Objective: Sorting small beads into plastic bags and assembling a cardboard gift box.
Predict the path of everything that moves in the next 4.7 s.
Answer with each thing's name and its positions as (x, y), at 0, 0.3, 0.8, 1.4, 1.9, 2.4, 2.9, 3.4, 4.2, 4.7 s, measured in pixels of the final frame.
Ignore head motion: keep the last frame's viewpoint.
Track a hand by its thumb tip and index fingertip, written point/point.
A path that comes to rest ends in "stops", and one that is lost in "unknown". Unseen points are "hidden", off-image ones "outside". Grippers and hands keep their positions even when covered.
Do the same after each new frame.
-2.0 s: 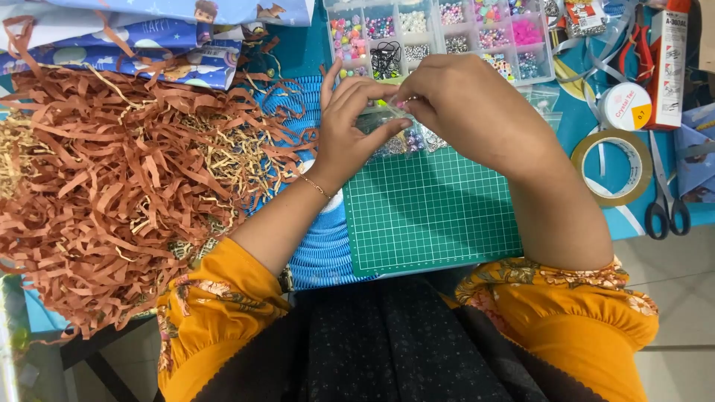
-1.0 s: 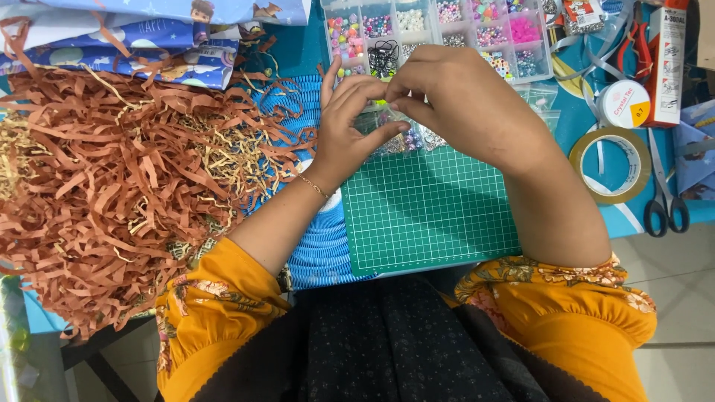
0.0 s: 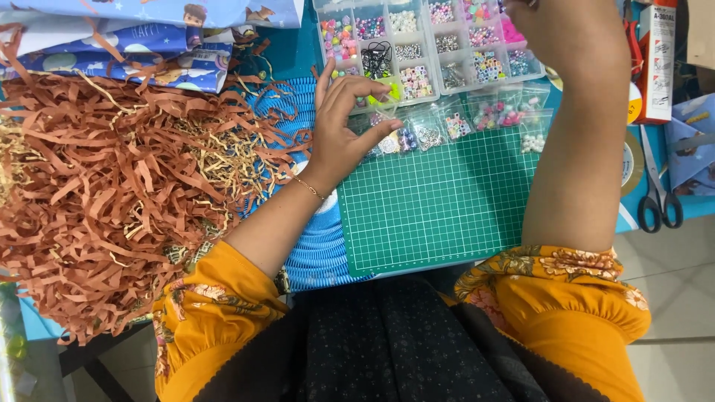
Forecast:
small clear zip bag of pink and purple beads: (382, 112) (382, 111) (386, 111) (385, 112) (386, 112) (385, 113) (386, 111) (385, 109) (382, 111) (362, 108)
pinch of small pale pink beads: hidden hidden hidden hidden (438, 45) (378, 96) (377, 92) (387, 96) hidden hidden
left hand: (403, 122)/(387, 93) (403, 123)/(386, 92) (405, 124)/(390, 92) (405, 124)/(390, 93) (404, 126)/(392, 97) (399, 123)/(384, 87) (397, 123)/(385, 90) (396, 121)/(387, 91) (399, 124)/(386, 94) (385, 108)/(368, 84)
right hand: (526, 8)/(516, 2) (475, 40)/(482, 42) (500, 35)/(495, 38) (503, 29)/(492, 48) (441, 49)/(437, 49) (384, 97)/(375, 95) (381, 94)/(372, 92) (395, 100)/(385, 91) (387, 105)/(376, 96) (374, 113)/(374, 109)

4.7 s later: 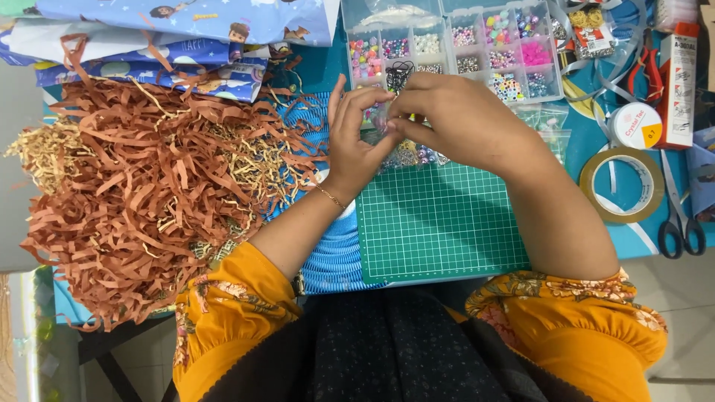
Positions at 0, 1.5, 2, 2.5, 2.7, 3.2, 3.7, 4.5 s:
small clear zip bag of pink and purple beads: (383, 121) (401, 105) (391, 112) (401, 109) (402, 107) (401, 107) (399, 108) (398, 121)
left hand: (405, 122)/(390, 99) (410, 124)/(397, 92) (412, 126)/(393, 83) (409, 122)/(402, 89) (410, 124)/(404, 88) (409, 123)/(402, 88) (409, 124)/(402, 89) (415, 130)/(404, 102)
right hand: (394, 126)/(394, 122) (421, 99)/(412, 95) (406, 115)/(402, 119) (508, 24)/(504, 29) (510, 46)/(507, 51) (518, 64)/(509, 67) (500, 43)/(493, 44) (415, 113)/(393, 105)

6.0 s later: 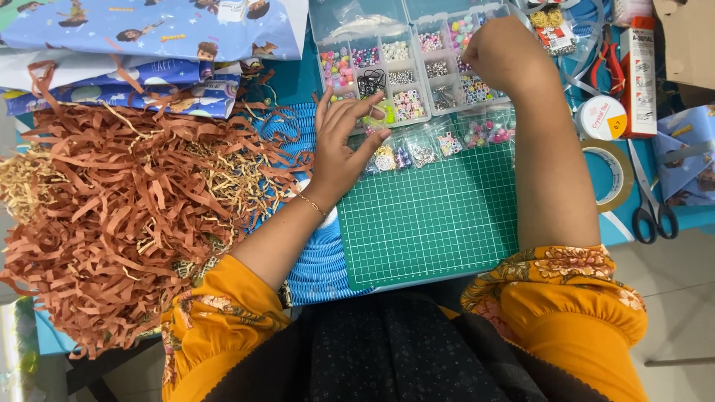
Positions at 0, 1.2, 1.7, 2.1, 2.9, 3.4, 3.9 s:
small clear zip bag of pink and purple beads: (377, 115) (375, 115) (374, 123) (373, 124) (357, 117) (367, 116) (502, 143)
left hand: (388, 131)/(382, 96) (387, 130)/(381, 96) (391, 135)/(381, 101) (390, 136)/(379, 102) (378, 123)/(361, 97) (367, 114)/(365, 107) (274, 47)/(305, 20)
right hand: (482, 55)/(483, 77) (442, 52)/(447, 49) (382, 116)/(379, 111) (375, 118)/(370, 112) (370, 109)/(372, 105) (372, 106)/(381, 105) (518, 132)/(518, 130)

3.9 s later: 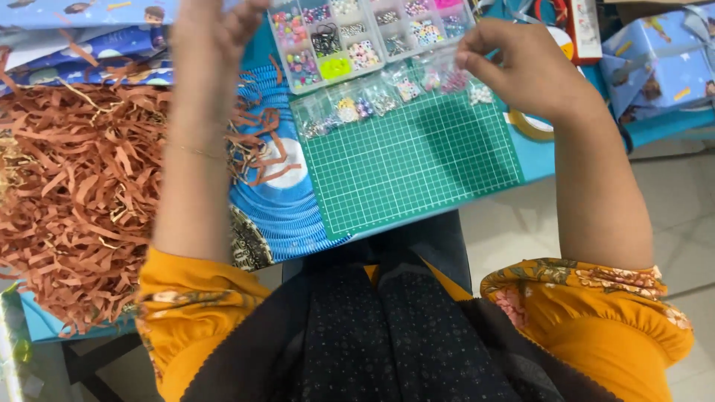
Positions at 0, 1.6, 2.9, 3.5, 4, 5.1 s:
small clear zip bag for black cord loops: hidden hidden hidden (330, 66) (318, 67) (285, 53)
left hand: outside (379, 187)/(355, 140) (271, 62)/(287, 46) (283, 59)/(291, 52) (332, 78)/(308, 42) (298, 60)/(267, 28)
right hand: (460, 59)/(462, 59) (425, 169)/(423, 150) unknown

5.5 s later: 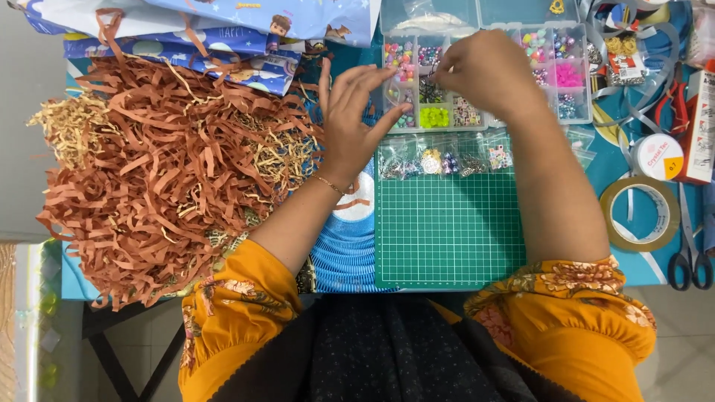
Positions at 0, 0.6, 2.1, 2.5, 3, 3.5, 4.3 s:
small clear zip bag for black cord loops: (397, 94) (401, 101) (394, 104) (394, 105) (396, 105) (399, 109) (397, 113)
black cord loop: (438, 80) (412, 84) (388, 109) (388, 110) (391, 112) (394, 114) hidden
black cord loop: hidden hidden hidden (430, 83) (423, 86) (409, 84) (397, 108)
left hand: (411, 108)/(394, 73) (414, 109)/(401, 76) (416, 110)/(399, 79) (417, 111)/(400, 79) (419, 112)/(403, 77) (422, 121)/(405, 86) (421, 118)/(407, 84)
right hand: (433, 72)/(439, 75) (419, 90)/(422, 90) (428, 80)/(441, 86) (433, 73)/(438, 76) (426, 67)/(437, 71) (416, 74)/(422, 76) (417, 120)/(404, 118)

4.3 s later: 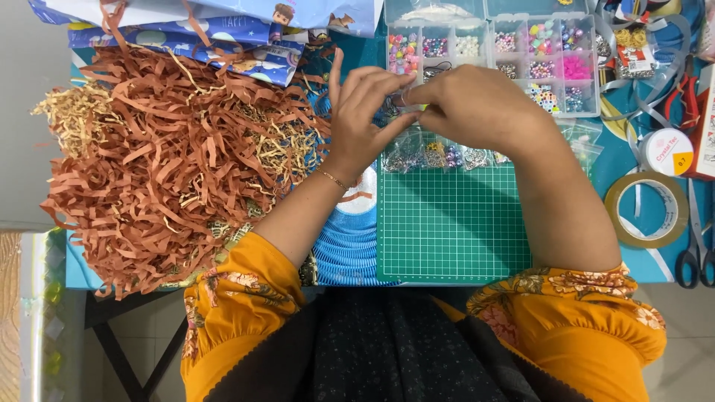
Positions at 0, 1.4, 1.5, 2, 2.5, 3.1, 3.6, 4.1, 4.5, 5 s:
small clear zip bag for black cord loops: (400, 103) (406, 101) (403, 101) (485, 81) (535, 156) (532, 174) stops
left hand: (424, 110)/(411, 74) (399, 89)/(398, 86) (398, 89)/(397, 86) (394, 107)/(386, 53) (393, 189)/(391, 126) (210, 123)/(261, 83) (338, 215)/(343, 205) (406, 235)/(406, 224) (390, 236)/(392, 230) (394, 229)/(394, 224)
right hand: (420, 112)/(408, 110) (409, 82)/(408, 82) (408, 81)/(410, 83) (488, 75)/(490, 77) (544, 143)/(545, 126) (321, 250)/(304, 217) (322, 210)/(323, 197) (514, 212)/(513, 202) (524, 205)/(528, 181) (525, 202)/(537, 180)

